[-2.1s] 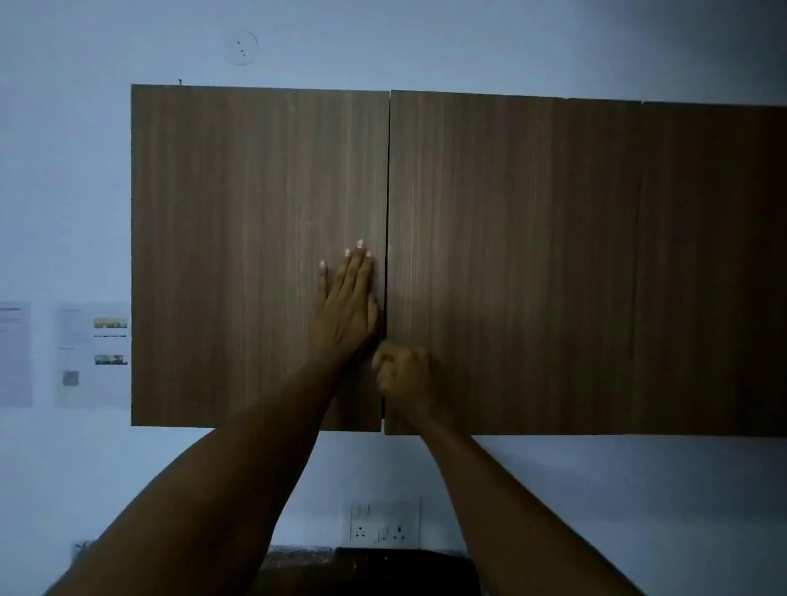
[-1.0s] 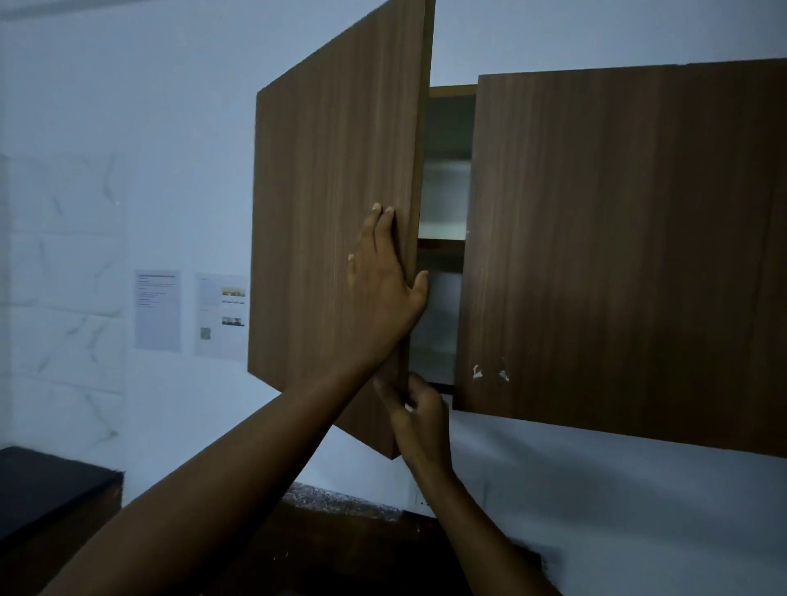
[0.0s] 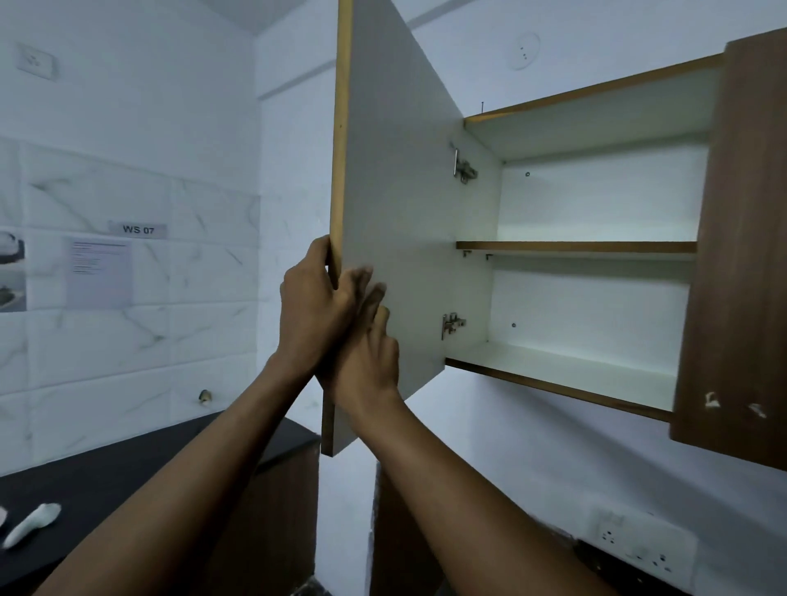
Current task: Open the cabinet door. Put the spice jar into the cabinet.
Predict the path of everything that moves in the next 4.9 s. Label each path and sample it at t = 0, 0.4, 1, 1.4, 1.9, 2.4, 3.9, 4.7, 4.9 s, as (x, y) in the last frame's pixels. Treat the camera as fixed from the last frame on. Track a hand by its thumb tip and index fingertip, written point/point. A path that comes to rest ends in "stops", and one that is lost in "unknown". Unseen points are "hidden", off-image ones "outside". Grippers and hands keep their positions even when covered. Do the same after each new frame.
wooden cabinet door: (396, 221) (365, 224) (456, 250) stops
wooden cabinet door: (744, 246) (744, 246) (744, 246) outside outside outside outside stops
left hand: (360, 263)/(347, 257) (327, 275)/(297, 235) (613, 314)/(592, 280) (682, 297)/(673, 286) (764, 262)/(761, 277) outside outside outside outside
right hand: (324, 328)/(367, 269) (293, 353)/(330, 288) (617, 361)/(618, 338) (650, 366)/(682, 321) (732, 320)/outside outside outside outside outside

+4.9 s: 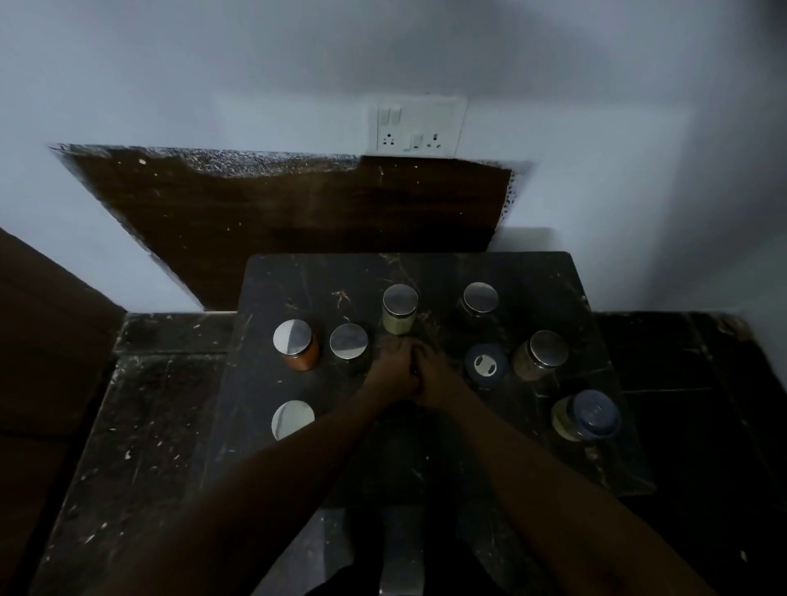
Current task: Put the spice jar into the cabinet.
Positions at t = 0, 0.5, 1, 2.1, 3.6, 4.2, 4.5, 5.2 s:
grey-lidded jar of yellow spice: (414, 365) (414, 338) (481, 8) outside outside stops
left hand: (412, 380)/(417, 349) (423, 344)/(418, 314) (475, 32)/outside outside outside outside outside (263, 200)/(251, 179)
right hand: (403, 388)/(408, 342) (403, 364)/(418, 298) (447, 32)/outside outside outside outside outside (265, 186)/(250, 187)

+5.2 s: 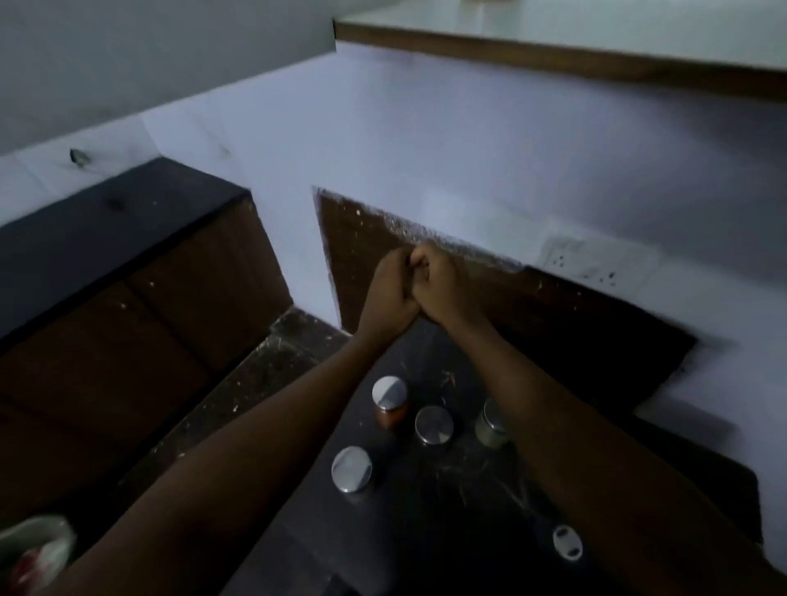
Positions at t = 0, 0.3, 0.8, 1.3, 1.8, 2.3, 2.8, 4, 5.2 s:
steel-lidded jar of dark spice: (433, 430) (433, 430) (445, 423) (488, 219) outside outside outside outside outside
left hand: (419, 282)/(418, 263) (435, 411)/(431, 384) (451, 445)/(444, 406) (499, 242)/(489, 177) outside outside outside outside outside
right hand: (426, 272)/(415, 268) (427, 391)/(429, 391) (453, 432)/(450, 411) (465, 261)/(505, 192) outside outside outside outside outside

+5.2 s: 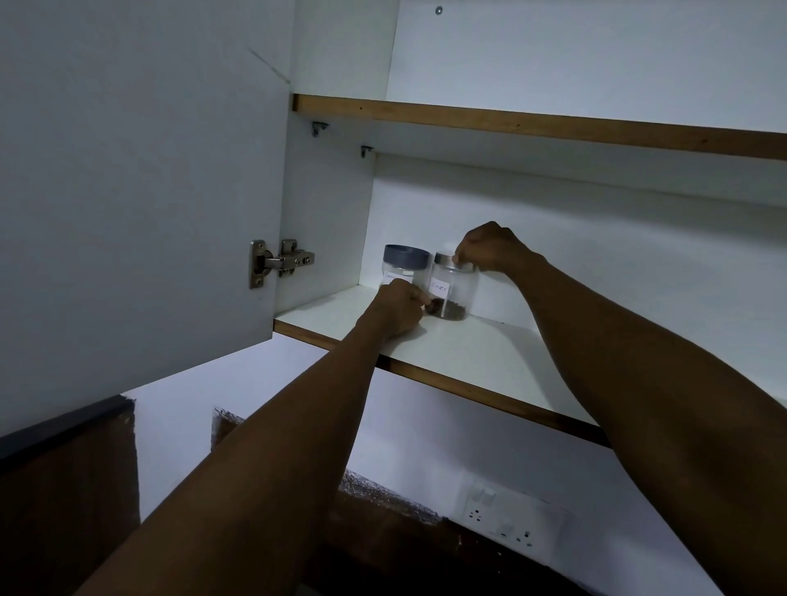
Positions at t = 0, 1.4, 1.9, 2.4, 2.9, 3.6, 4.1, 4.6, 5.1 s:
steel-lidded jar of brown spice: hidden hidden outside outside outside outside (569, 353) (499, 312) (503, 301)
left hand: (412, 309)/(425, 304) (424, 308)/(424, 318) (717, 561)/(705, 497) outside outside outside (571, 327)/(562, 265) (496, 295)/(475, 296) (468, 322)/(474, 314)
right hand: (458, 259)/(466, 259) (485, 289)/(484, 257) (746, 531)/(703, 487) outside outside outside (585, 333)/(594, 286) (512, 303)/(512, 279) (514, 294)/(513, 275)

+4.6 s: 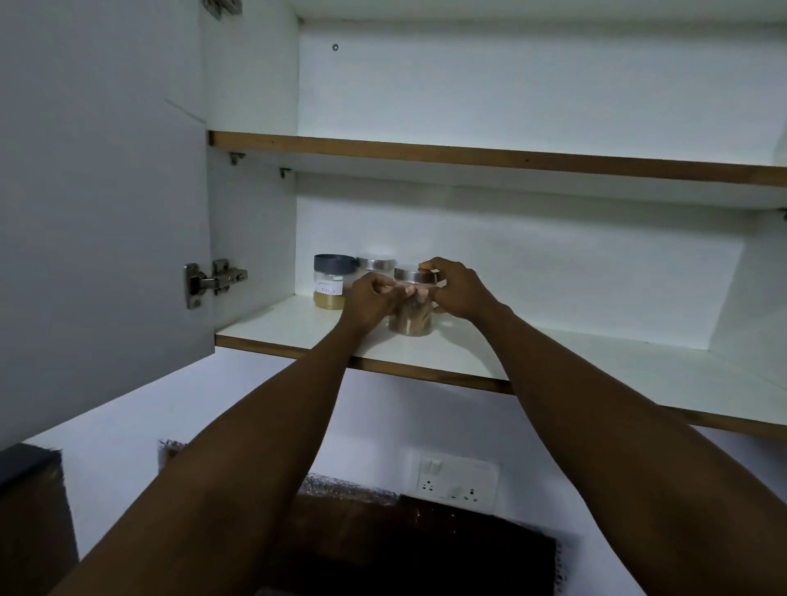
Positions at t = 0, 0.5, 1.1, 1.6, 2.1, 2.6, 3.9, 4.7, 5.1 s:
steel-lidded jar of brown spice: (413, 301) (419, 292) (420, 291) (422, 291) (422, 291) (419, 291) (412, 290) stops
left hand: (410, 288)/(395, 290) (393, 314)/(398, 306) (401, 314)/(399, 302) (400, 310)/(397, 298) (395, 310)/(399, 302) (394, 304)/(398, 303) (388, 301)/(385, 308) (638, 519)/(665, 506) outside
right hand: (423, 292)/(423, 273) (428, 285)/(426, 270) (440, 267)/(423, 265) (413, 269)/(432, 250) (427, 271)/(430, 267) (424, 268)/(428, 266) (417, 269)/(423, 248) (702, 510)/(658, 465) outside

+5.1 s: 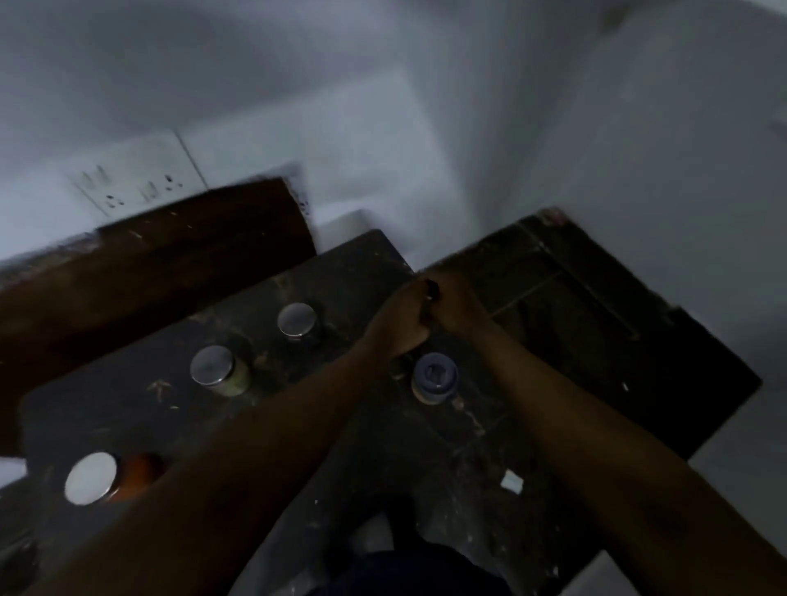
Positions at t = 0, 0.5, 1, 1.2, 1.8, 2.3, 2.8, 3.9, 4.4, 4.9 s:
grey-lidded jar of yellow spice: (434, 379) (447, 386) (372, 221) (243, 48) outside outside outside outside outside outside
left hand: (427, 316)/(431, 293) (446, 408)/(453, 367) (379, 225)/(376, 171) (255, 45)/outside outside outside outside outside outside outside
right hand: (434, 306)/(425, 299) (447, 373)/(445, 362) (398, 209)/(389, 193) (265, 29)/outside outside outside outside outside outside outside

